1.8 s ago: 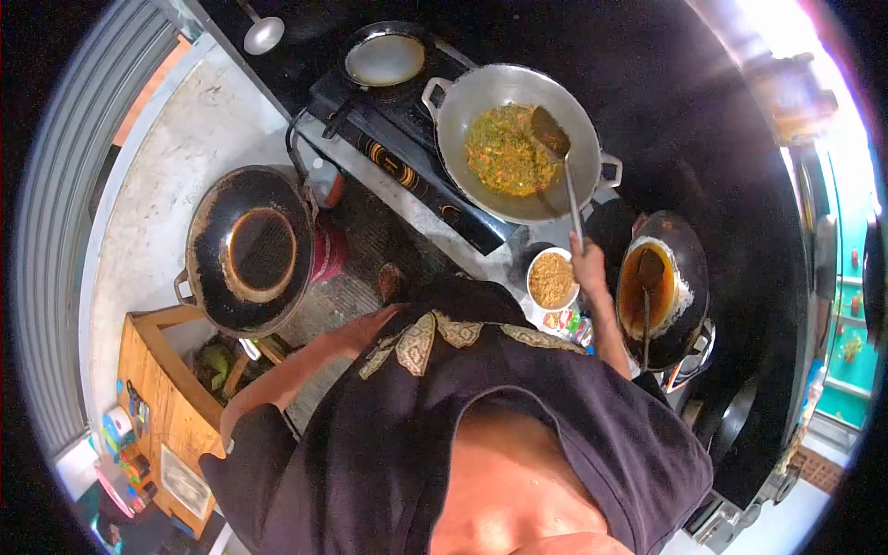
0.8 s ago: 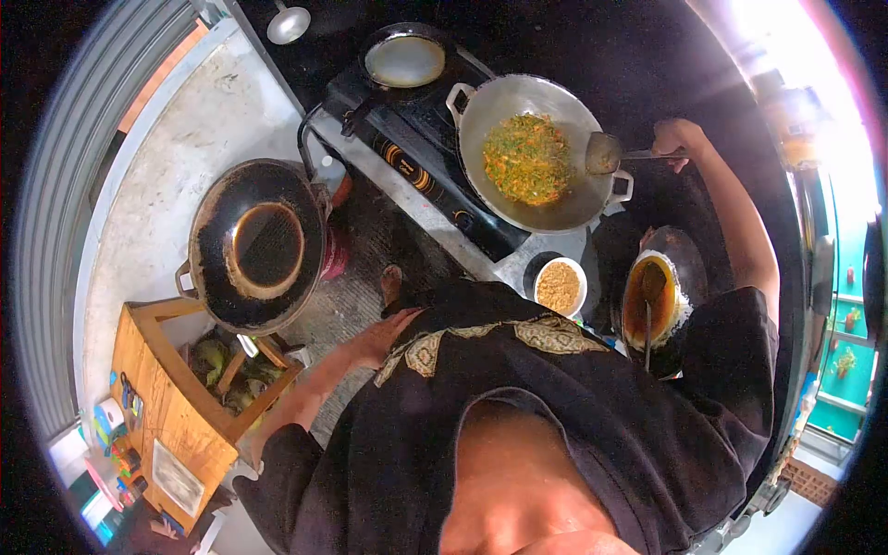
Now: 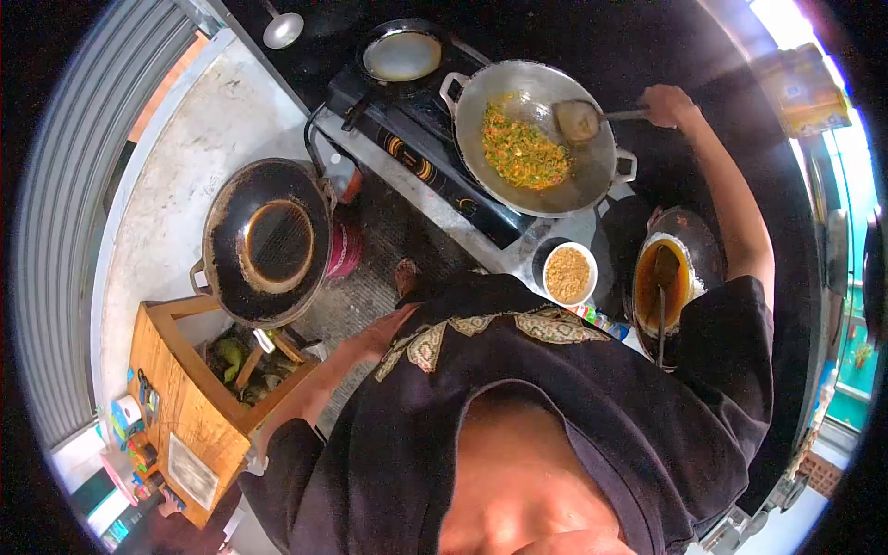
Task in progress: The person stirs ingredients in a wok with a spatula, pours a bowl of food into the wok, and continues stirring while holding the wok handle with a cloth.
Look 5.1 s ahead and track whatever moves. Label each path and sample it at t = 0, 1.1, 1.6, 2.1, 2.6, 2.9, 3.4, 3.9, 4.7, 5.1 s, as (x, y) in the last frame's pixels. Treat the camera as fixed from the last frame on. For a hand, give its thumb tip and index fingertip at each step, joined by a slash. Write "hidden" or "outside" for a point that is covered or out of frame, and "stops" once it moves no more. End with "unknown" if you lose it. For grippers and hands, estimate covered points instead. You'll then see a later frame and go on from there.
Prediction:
long metal spatula: (613, 117) (582, 161) (557, 147) (552, 156) (577, 179) (569, 191) (562, 167) (553, 173) (568, 179) (568, 181)
right hand: (649, 109)/(646, 103) (598, 177)/(588, 186) (567, 164)/(556, 173) (564, 167)/(553, 179) (597, 222)/(605, 215) (587, 226)/(595, 219) (575, 196)/(585, 189) (573, 208)/(581, 201) (584, 216)/(592, 208) (585, 218)/(593, 211)

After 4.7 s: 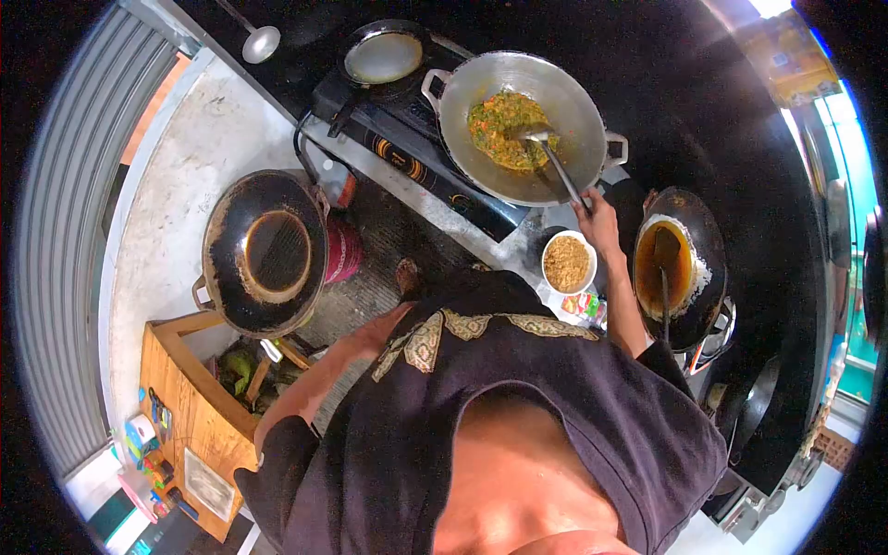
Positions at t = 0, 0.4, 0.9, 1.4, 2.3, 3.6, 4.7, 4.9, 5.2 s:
long metal spatula: (558, 166) (557, 169) (557, 148) (551, 132) (531, 139) (550, 169) (538, 151) (536, 146) (552, 191)
left hand: (407, 361)/(413, 302) (410, 354)/(416, 301) (406, 358)/(412, 301) (407, 362)/(416, 301) (403, 359)/(405, 300) (387, 356)/(403, 296) (328, 353)/(353, 295) stops
right hand: (577, 203)/(584, 194) (578, 205)/(585, 197) (575, 187)/(584, 182) (567, 163)/(574, 156) (562, 175)/(569, 170) (569, 202)/(576, 196) (549, 184)/(557, 179) (544, 173)/(555, 161) (569, 229)/(580, 213)

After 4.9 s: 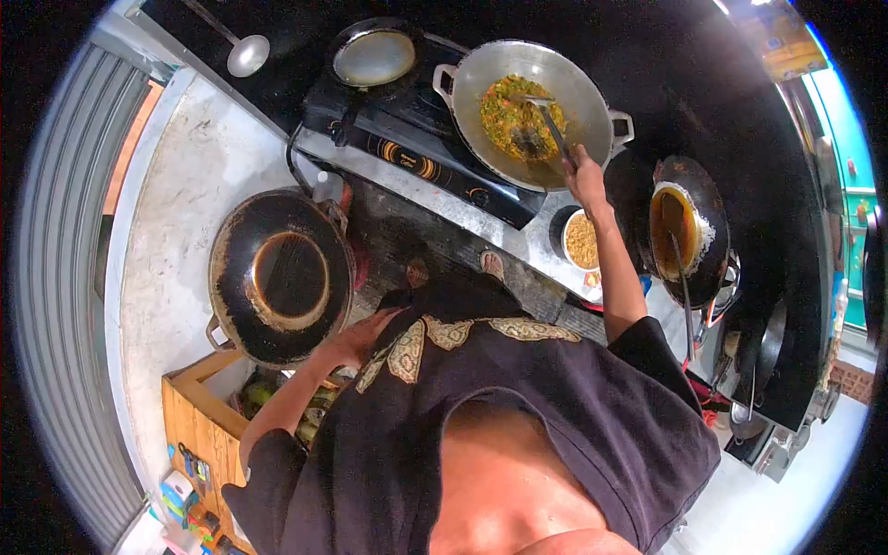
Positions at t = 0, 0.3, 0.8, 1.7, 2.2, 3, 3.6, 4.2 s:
long metal spatula: (555, 133) (583, 176) (551, 145) (611, 153) (609, 115) (576, 99) (590, 150) (567, 123)
left hand: (382, 372)/(400, 308) (385, 373)/(400, 308) (390, 372)/(404, 314) (432, 376)/(432, 314) (476, 367)/(463, 309) (479, 370)/(467, 309) (455, 372)/(451, 310) (440, 363)/(437, 309)
right hand: (566, 159)/(575, 146) (605, 211)/(611, 194) (564, 172)/(571, 169) (654, 174)/(652, 164) (643, 146)/(645, 138) (612, 112)/(610, 109) (626, 148)/(635, 152) (588, 136)/(592, 154)

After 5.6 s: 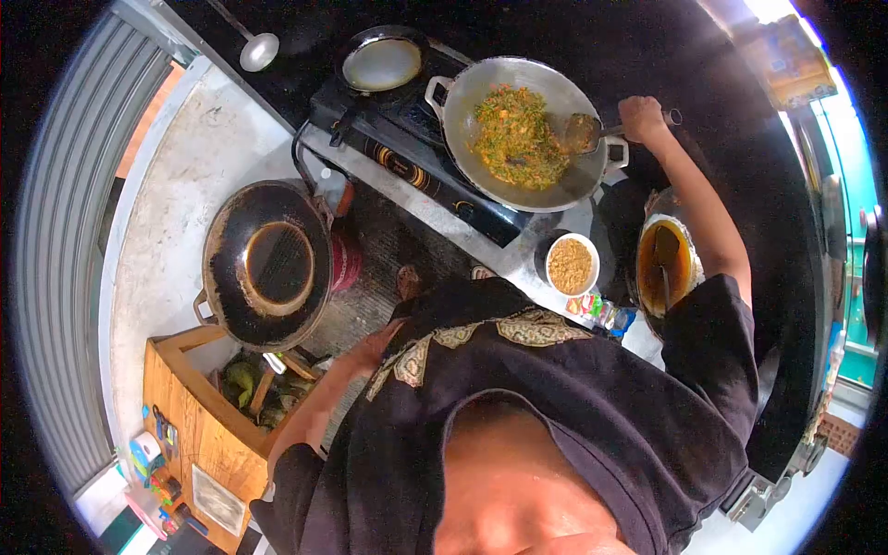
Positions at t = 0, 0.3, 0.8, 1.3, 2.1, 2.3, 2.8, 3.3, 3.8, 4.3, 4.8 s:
long metal spatula: (613, 129) (576, 103) (546, 76) (580, 96) (529, 158) (563, 147) (551, 150) (548, 202) (528, 173) (547, 134) (541, 197)
left hand: (403, 373)/(409, 317) (408, 370)/(408, 317) (415, 370)/(411, 316) (410, 372)/(412, 313) (392, 374)/(397, 314) (389, 374)/(394, 315) (382, 366)/(390, 311) (368, 362)/(380, 310) (367, 353)/(374, 305) (367, 357)/(382, 305) (365, 351)/(377, 299)
right hand: (629, 119)/(630, 113) (612, 102)/(612, 99) (583, 76)/(575, 70) (620, 86)/(611, 80) (570, 181)/(574, 183) (584, 166)/(584, 181) (555, 165)/(556, 170) (557, 224)/(567, 220) (540, 199)/(545, 195) (563, 161)/(568, 154) (556, 224)/(563, 220)

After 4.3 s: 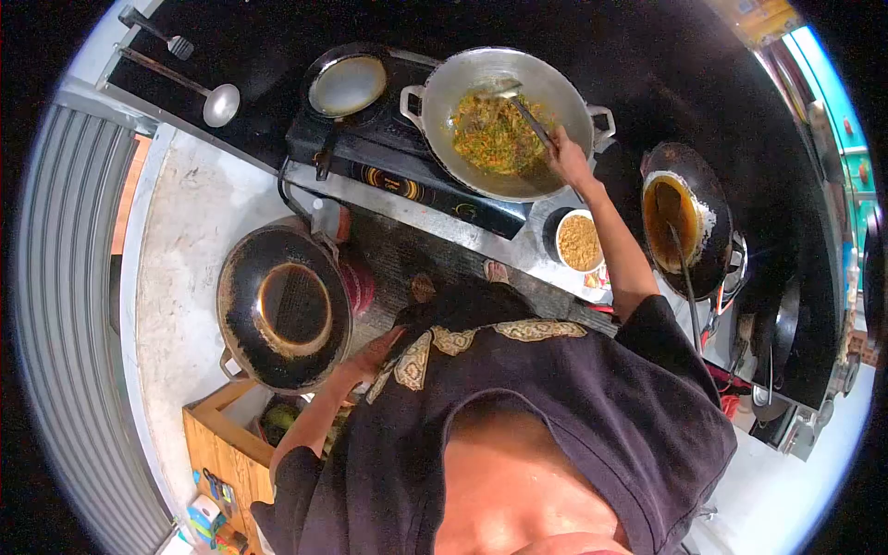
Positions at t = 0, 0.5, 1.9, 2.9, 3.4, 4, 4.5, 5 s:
long metal spatula: (530, 119) (539, 185) (539, 166) (556, 170) (572, 157) (564, 154) (511, 164) (511, 119)
left hand: (404, 379)/(407, 326) (402, 376)/(401, 322) (403, 391)/(405, 331) (407, 382)/(399, 328) (418, 379)/(414, 323) (424, 376)/(417, 330) (412, 379)/(406, 329) (402, 391)/(396, 339)
right hand: (551, 143)/(556, 136) (560, 209)/(565, 204) (555, 184)/(562, 179) (578, 191)/(583, 183) (597, 181)/(599, 175) (588, 179)/(594, 175) (534, 184)/(536, 186) (522, 137)/(525, 140)

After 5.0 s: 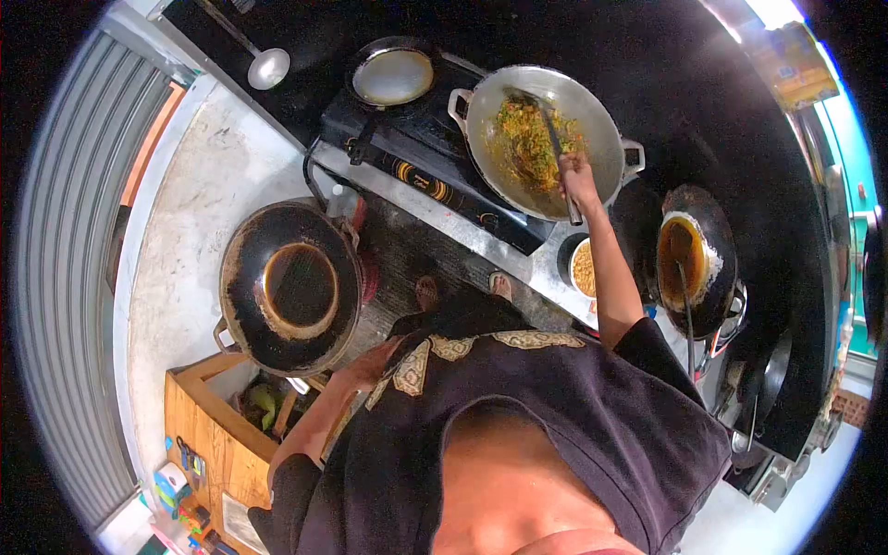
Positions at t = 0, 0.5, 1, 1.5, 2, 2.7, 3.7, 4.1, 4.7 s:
long metal spatula: (552, 139) (549, 150) (565, 131) (563, 202) (550, 196) (542, 209) (542, 209) (542, 202) (542, 192)
white bowl of crumbled brown food: (584, 268) (584, 268) (584, 268) (584, 268) (584, 268) (584, 268) (618, 276) (555, 202) (527, 96)
left hand: (405, 388)/(407, 335) (390, 390)/(404, 333) (384, 389)/(404, 335) (375, 382)/(390, 339) (376, 375)/(387, 342) (416, 369)/(412, 346) (588, 283)/(565, 265) (519, 191)/(529, 181) (511, 73)/(506, 60)
right hand: (561, 158)/(563, 162) (568, 171)/(569, 177) (580, 156)/(587, 151) (577, 230)/(584, 225) (547, 221)/(564, 218) (582, 297)/(569, 296) (641, 312)/(630, 288) (601, 243)/(591, 211) (524, 249)/(547, 213)

